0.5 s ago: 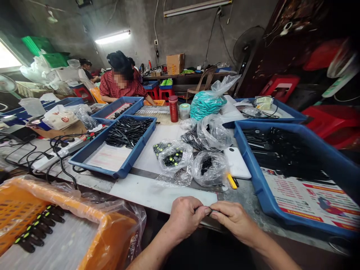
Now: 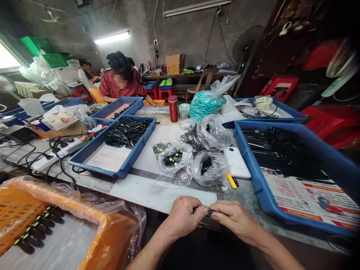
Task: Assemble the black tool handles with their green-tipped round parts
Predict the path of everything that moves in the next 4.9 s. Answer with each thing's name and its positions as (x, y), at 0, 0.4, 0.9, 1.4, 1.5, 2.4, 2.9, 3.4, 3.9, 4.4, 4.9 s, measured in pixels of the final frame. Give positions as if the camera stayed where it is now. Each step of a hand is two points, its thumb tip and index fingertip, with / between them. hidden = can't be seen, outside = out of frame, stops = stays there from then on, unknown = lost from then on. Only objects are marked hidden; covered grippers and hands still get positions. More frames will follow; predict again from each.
right hand: (211, 211)/(213, 222) (208, 208)/(207, 215) (211, 208)/(211, 217) (212, 211)/(214, 221) (212, 213)/(212, 220) (214, 213)/(216, 222) (215, 212)/(216, 222) (212, 208)/(213, 217) (213, 210)/(212, 217) (214, 209)/(215, 219) (211, 210)/(213, 220)

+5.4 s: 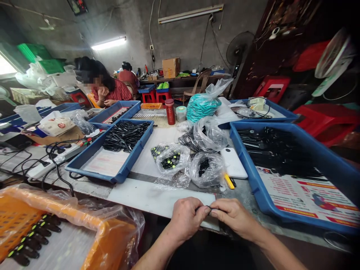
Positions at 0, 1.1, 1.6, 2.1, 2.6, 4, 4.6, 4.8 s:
black tool handle: (209, 209) (206, 208) (198, 200) (194, 200) (196, 201) (192, 196) stops
left hand: (206, 208)/(205, 216) (206, 212)/(208, 212) (196, 205)/(198, 210) (192, 203)/(194, 209) (193, 207)/(195, 209) (193, 202)/(197, 201) (194, 202)/(198, 201) (196, 203)/(199, 202)
right hand: (209, 209)/(210, 217) (211, 205)/(213, 213) (212, 177)/(208, 179) (188, 160)/(185, 163) (169, 163)/(169, 166) (213, 201)/(208, 203) (213, 201)/(210, 207) (214, 202)/(210, 207)

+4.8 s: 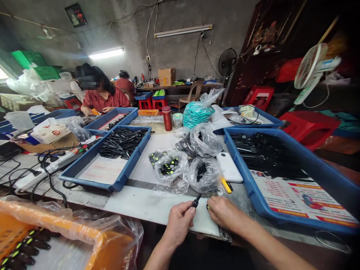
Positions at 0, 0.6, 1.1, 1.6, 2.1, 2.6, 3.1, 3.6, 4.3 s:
black tool handle: (195, 203) (196, 201) (199, 201) (200, 200) stops
small green-tipped round part: (208, 207) (203, 202) (202, 204) (202, 204) (203, 204) (203, 203) stops
left hand: (197, 208)/(199, 207) (199, 205)/(201, 201) (200, 205)/(204, 202) (202, 205)/(205, 202) (201, 205)/(204, 200) (201, 204)/(204, 199) stops
right hand: (213, 207)/(210, 212) (205, 204)/(202, 203) (205, 203)/(201, 201) (203, 204)/(201, 200) (204, 204)/(203, 199) (204, 203)/(203, 198) stops

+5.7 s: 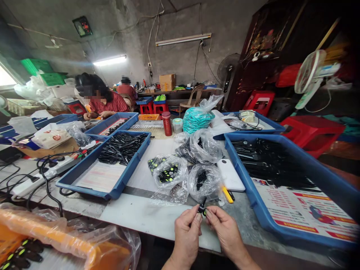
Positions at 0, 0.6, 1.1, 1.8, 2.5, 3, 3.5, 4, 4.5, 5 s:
right hand: (206, 210)/(204, 216) (209, 214)/(210, 223) (210, 215)/(209, 221) (210, 216)/(206, 218) (206, 210)/(204, 213) (206, 211)/(203, 210) (206, 213)/(204, 211) (206, 213)/(203, 210) (204, 212)/(202, 218) (203, 211)/(202, 214)

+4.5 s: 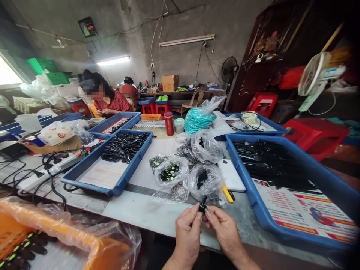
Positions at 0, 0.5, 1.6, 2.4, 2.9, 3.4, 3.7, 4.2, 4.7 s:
right hand: (205, 209)/(202, 216) (203, 209)/(202, 212) (204, 211)/(199, 212) (204, 211)/(199, 211) (206, 209)/(204, 221) (204, 210)/(201, 213) (204, 210)/(203, 217) (206, 207)/(207, 219) (207, 205)/(208, 220)

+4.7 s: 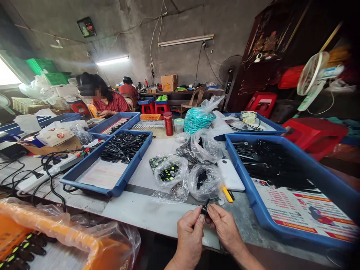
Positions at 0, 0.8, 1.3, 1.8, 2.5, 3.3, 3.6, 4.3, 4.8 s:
right hand: (207, 205)/(207, 220) (205, 207)/(205, 216) (205, 207)/(204, 213) (207, 212)/(203, 207) (206, 206)/(205, 222) (207, 207)/(209, 224) (204, 213)/(201, 216) (205, 210)/(205, 221) (205, 211)/(206, 220)

